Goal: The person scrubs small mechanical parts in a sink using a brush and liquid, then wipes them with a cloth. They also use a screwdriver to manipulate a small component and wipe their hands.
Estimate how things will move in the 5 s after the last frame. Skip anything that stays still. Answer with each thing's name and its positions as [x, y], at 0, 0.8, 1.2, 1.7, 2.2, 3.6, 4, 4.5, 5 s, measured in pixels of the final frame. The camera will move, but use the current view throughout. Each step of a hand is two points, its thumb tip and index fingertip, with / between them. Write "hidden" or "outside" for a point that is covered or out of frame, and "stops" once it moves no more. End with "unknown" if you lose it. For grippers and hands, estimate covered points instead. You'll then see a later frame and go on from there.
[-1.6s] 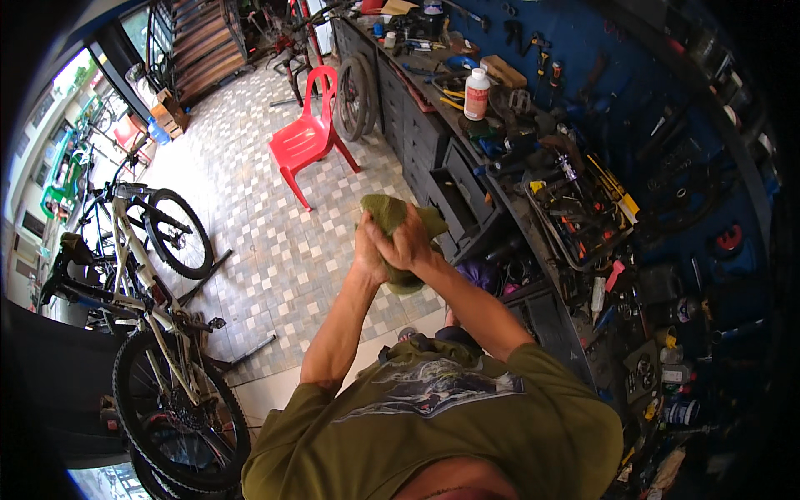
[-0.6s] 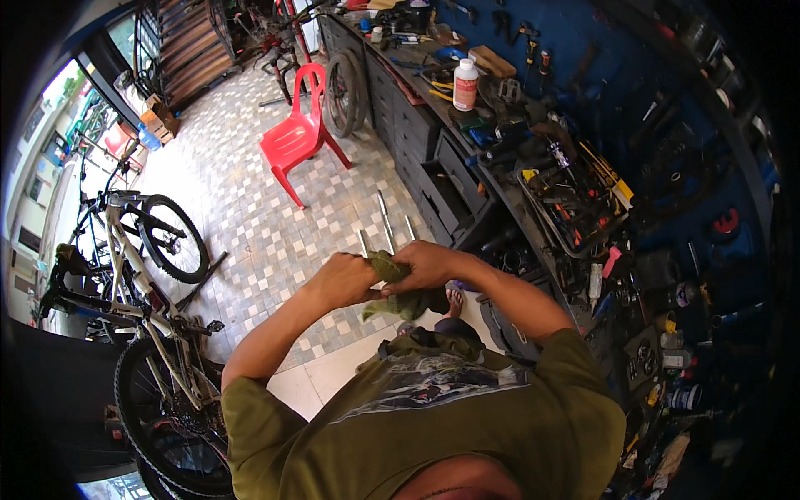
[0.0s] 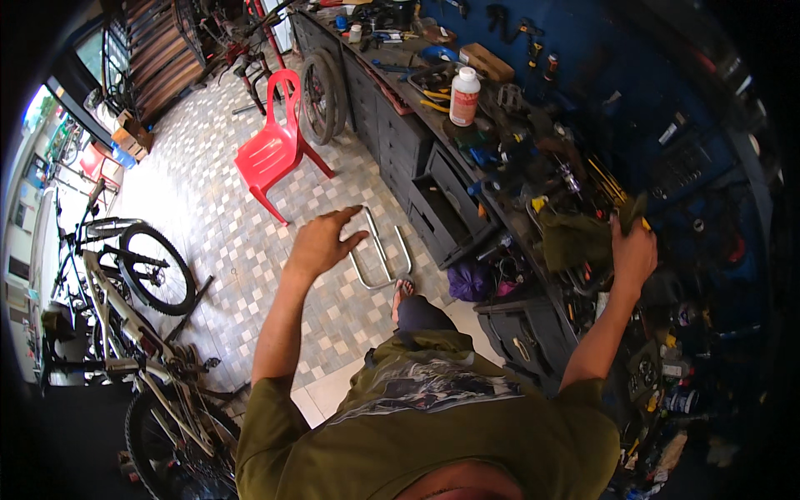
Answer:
olive green cloth: [578, 237] [568, 222] stops
blue round parts tray: [438, 55] [438, 55] [438, 55] [438, 55] [438, 55] [438, 55] [438, 63] [388, 51] [388, 52]
bunch of slim black tools: hidden hidden hidden [405, 61] [411, 75] [420, 54] [428, 63] [382, 40] [372, 33]
blue-handled wrench: hidden [394, 67] [394, 67] [394, 67] [412, 69] [456, 43] [453, 38] [417, 64] [409, 47]
left hand: [364, 235]/[358, 206] [309, 146]/[311, 139] [330, 73]/[335, 68] [388, 62]/[391, 61] [397, 87]/[404, 80] [418, 62]/[408, 65] [429, 72]/[421, 72] [377, 49]/[374, 44] [368, 39]/[362, 40]
right hand: [611, 222]/[631, 225] [350, 112]/[365, 107] [359, 106]/[376, 106] [376, 92]/[391, 94] [411, 82]/[416, 80] [454, 48]/[460, 48] [455, 43]/[461, 46] [419, 57]/[427, 60] [411, 49]/[416, 47]

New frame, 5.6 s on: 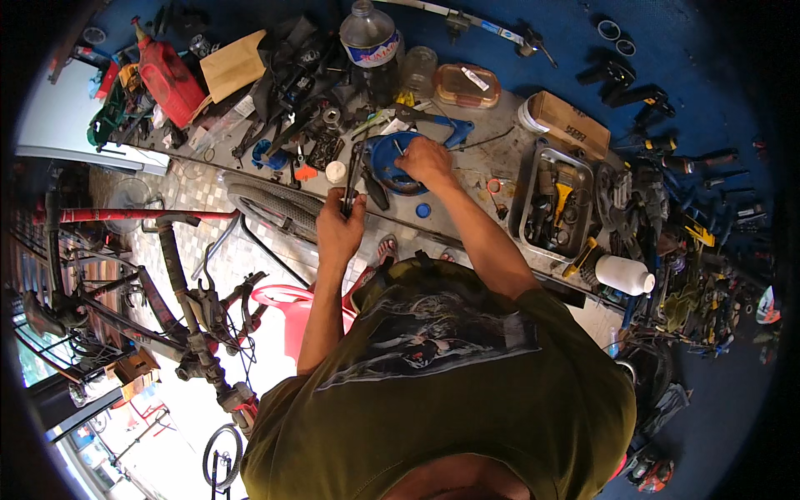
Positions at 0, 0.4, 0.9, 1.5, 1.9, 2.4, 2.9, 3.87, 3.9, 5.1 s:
bunch of slim black tools: [350, 181] [358, 202] [355, 220] [303, 231] [283, 244] [304, 217] [303, 166] [295, 158] [294, 159] [279, 161]
small silver wrench: [400, 149] [428, 108] hidden hidden hidden hidden hidden hidden hidden hidden
small metal socket tool: [331, 115] [331, 115] [331, 115] [290, 120] [286, 107] [280, 88] [456, 133] [415, 166] [415, 166] [394, 153]
small white-capped bottle: [335, 172] [335, 172] [335, 172] [335, 172] [335, 172] [335, 172] [335, 172] [307, 169] stops
left hand: [362, 196]/[350, 197] [367, 216]/[358, 215] [365, 229]/[356, 232] [316, 238]/[315, 243] [299, 249]/[298, 255] [316, 227]/[314, 233] [346, 186]/[314, 183] [321, 172]/[302, 162] [320, 172]/[301, 162] [307, 169]/[295, 166]
right hand: [398, 161]/[409, 156] [430, 116]/[431, 103] [430, 163]/[440, 161] [306, 115]/[292, 113] [297, 115]/[290, 119] [276, 98]/[280, 84] [432, 128]/[443, 125] [383, 201]/[402, 170] [380, 204]/[400, 171] [390, 143]/[386, 131]

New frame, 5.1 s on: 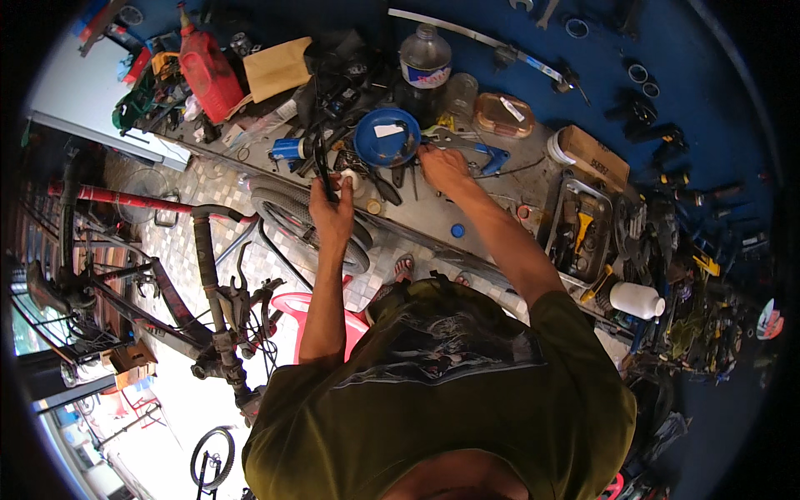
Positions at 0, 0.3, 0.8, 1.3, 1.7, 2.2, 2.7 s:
bunch of slim black tools: [324, 169] [366, 173] [404, 153] [414, 144] [387, 131] [194, 16] [202, 3]
small metal socket tool: [432, 173] [427, 169] [481, 163] [465, 154] [428, 158] [491, 184] [491, 180]
left hand: [350, 180]/[338, 176] [381, 184]/[370, 187] [410, 176]/[395, 168] [417, 178]/[403, 168] [386, 134]/[388, 135] [182, 26]/[173, 34] [206, 7]/[198, 11]
right hand: [428, 163]/[425, 151] [434, 175]/[436, 172] [464, 172]/[470, 172] [446, 153]/[441, 152] [425, 162]/[423, 145] [470, 180]/[469, 168] [480, 176]/[482, 167]

